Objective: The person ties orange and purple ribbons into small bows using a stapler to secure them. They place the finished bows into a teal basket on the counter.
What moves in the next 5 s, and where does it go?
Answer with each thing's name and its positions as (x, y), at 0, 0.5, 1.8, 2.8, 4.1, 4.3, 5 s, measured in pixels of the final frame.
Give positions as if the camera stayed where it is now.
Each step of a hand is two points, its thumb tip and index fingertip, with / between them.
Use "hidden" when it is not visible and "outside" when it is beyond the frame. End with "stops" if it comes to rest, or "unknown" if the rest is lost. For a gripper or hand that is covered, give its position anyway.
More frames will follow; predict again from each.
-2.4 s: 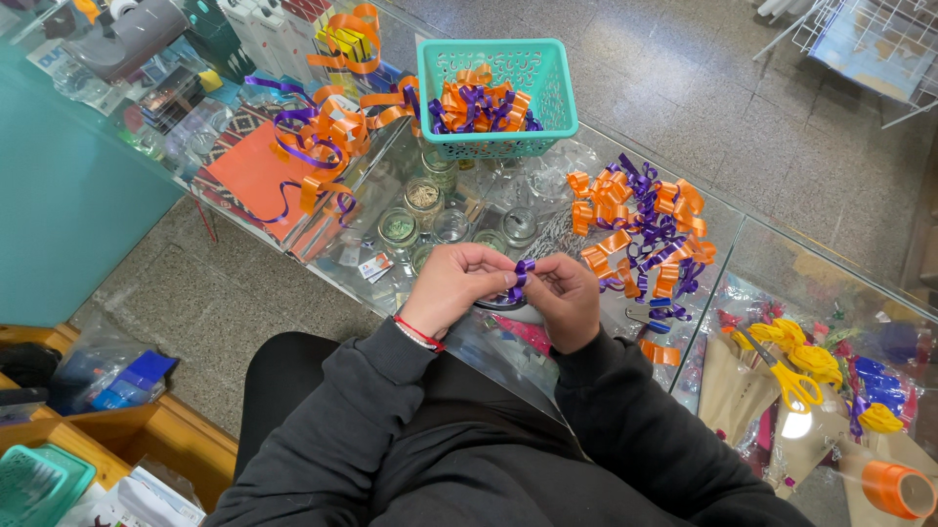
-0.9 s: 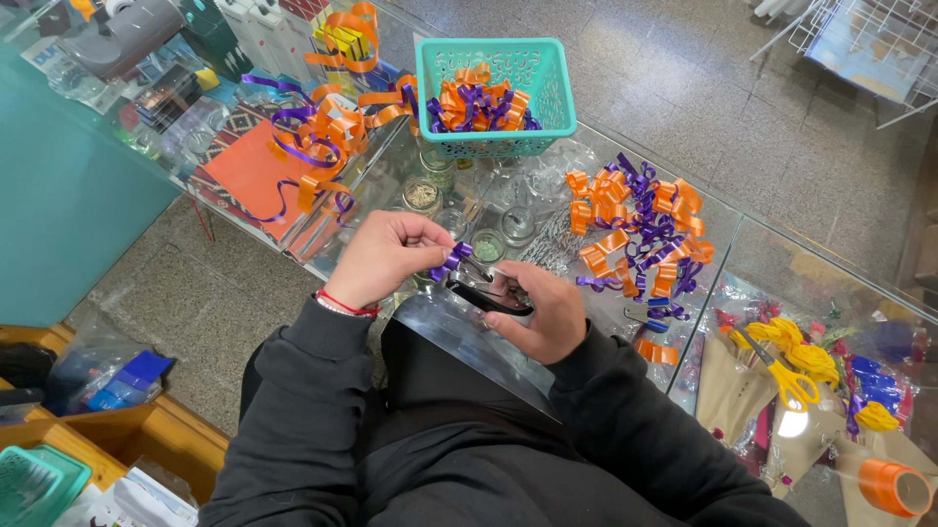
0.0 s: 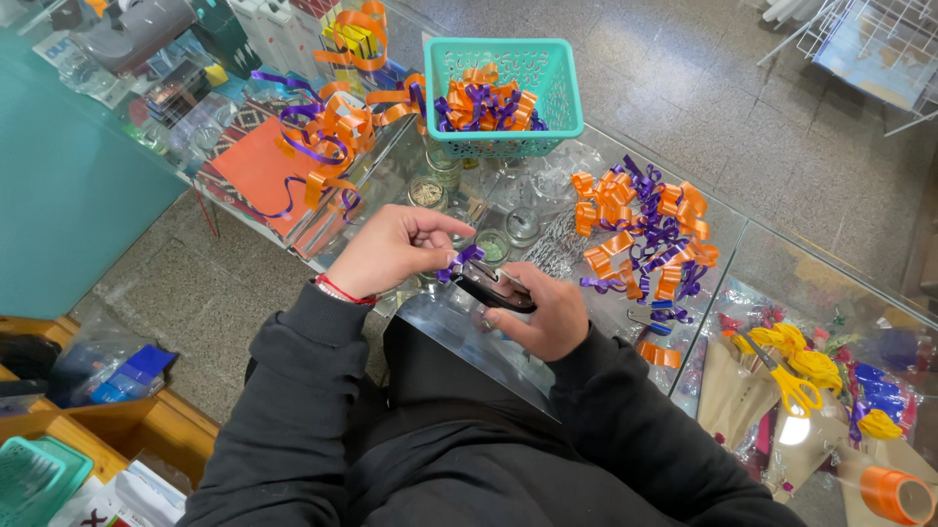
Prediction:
small purple ribbon bow: (460, 262) (459, 201) hidden hidden hidden hidden hidden
black and silver stapler: (494, 287) (498, 285) (481, 287) (485, 286) (516, 296) stops
curly purple ribbon strip: (349, 202) hidden (344, 202) (422, 210) (525, 260) (524, 258) (534, 268)
left hand: (454, 260)/(472, 234) (459, 198)/(464, 193) (358, 212)/(348, 207) (413, 205)/(412, 200) (523, 265)/(529, 255) (518, 269)/(522, 260) (522, 268)/(531, 259)
right hand: (486, 310)/(499, 282) (486, 300)/(504, 266) (486, 308)/(493, 267) (486, 311)/(494, 264) (521, 268)/(529, 280) (519, 272)/(526, 282) (525, 265)/(524, 262)

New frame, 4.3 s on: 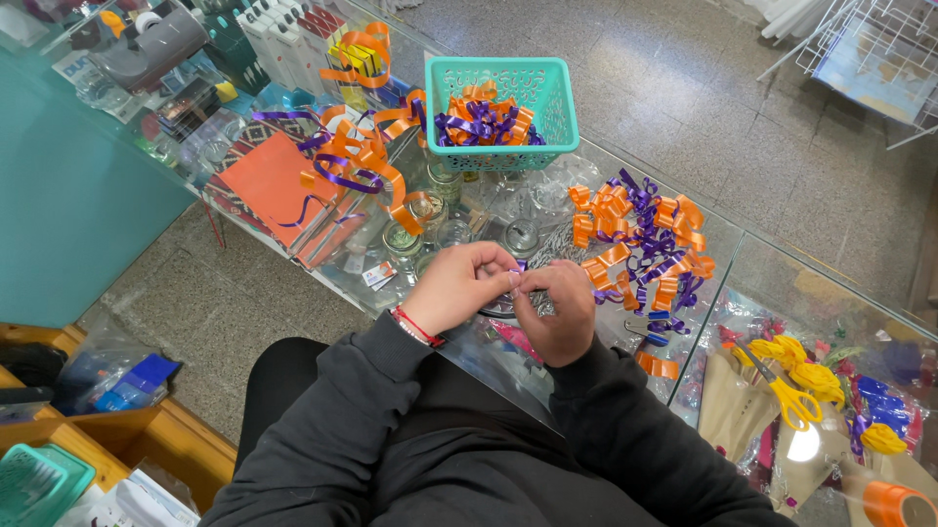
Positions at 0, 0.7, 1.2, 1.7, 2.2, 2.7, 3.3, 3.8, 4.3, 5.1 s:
curly purple ribbon strip: (519, 271) (529, 281) (530, 265) (526, 278) (523, 279) (528, 272) (532, 277) (528, 276) (526, 275) (511, 302)
right hand: (515, 284)/(522, 294) (521, 278)/(520, 274) (521, 275)/(519, 274) (526, 276)/(518, 272) (528, 277)/(517, 271) (522, 278)/(525, 288) (533, 280)/(524, 297) (536, 277)/(525, 293) (524, 279)/(523, 297) (514, 289)/(518, 296)

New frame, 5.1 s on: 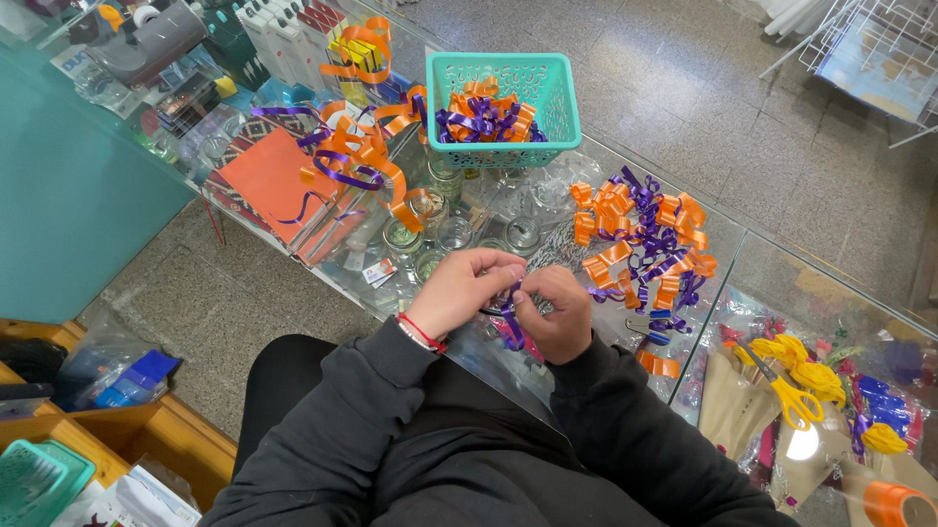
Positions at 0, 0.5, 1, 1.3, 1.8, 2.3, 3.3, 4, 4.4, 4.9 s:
curly purple ribbon strip: (511, 300) (515, 294) (519, 294) (525, 284) (518, 281) (521, 278) (537, 258) (531, 284) (539, 275) (537, 279)
left hand: (514, 269)/(521, 264) (519, 281)/(521, 270) (523, 282)/(529, 280) (520, 292)/(527, 269) (504, 295)/(511, 287) (514, 283)/(521, 273) (523, 284)/(526, 274) (533, 282)/(534, 264) (534, 282)/(537, 264) (522, 286)/(532, 273)
right hand: (514, 288)/(519, 294) (517, 288)/(522, 293) (524, 281)/(521, 292) (531, 277)/(525, 286) (524, 276)/(520, 270) (515, 281)/(520, 285) (529, 275)/(527, 255) (518, 279)/(527, 290) (527, 277)/(527, 289) (545, 280)/(524, 288)

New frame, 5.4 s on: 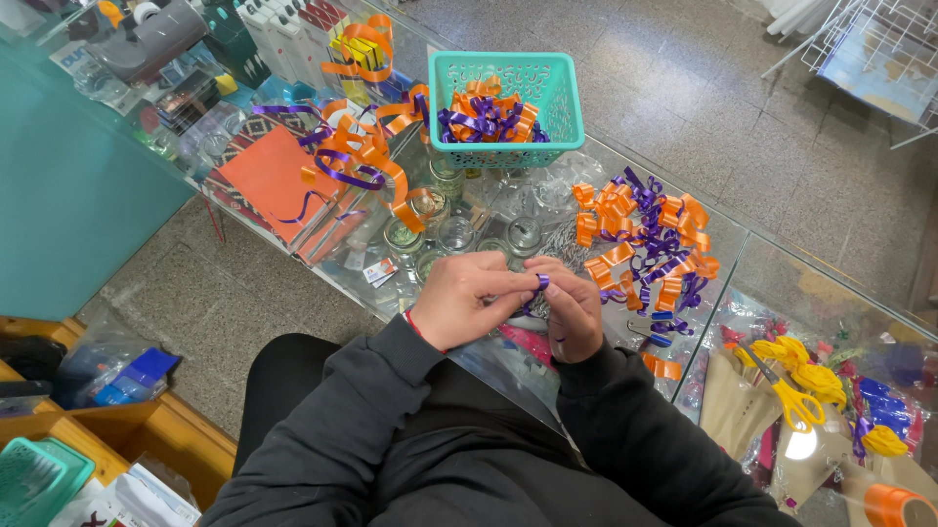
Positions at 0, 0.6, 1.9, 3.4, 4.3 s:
curly purple ribbon strip: (542, 283) (545, 288) (557, 308) (520, 287) (535, 280)
left hand: (526, 288)/(544, 279) (530, 292)/(546, 283) (535, 317)/(549, 303) (513, 273)/(514, 275) (522, 287)/(528, 282)
right hand: (549, 288)/(526, 294) (550, 278)/(530, 294) (554, 297)/(547, 309) (541, 280)/(531, 280) (540, 273)/(529, 276)

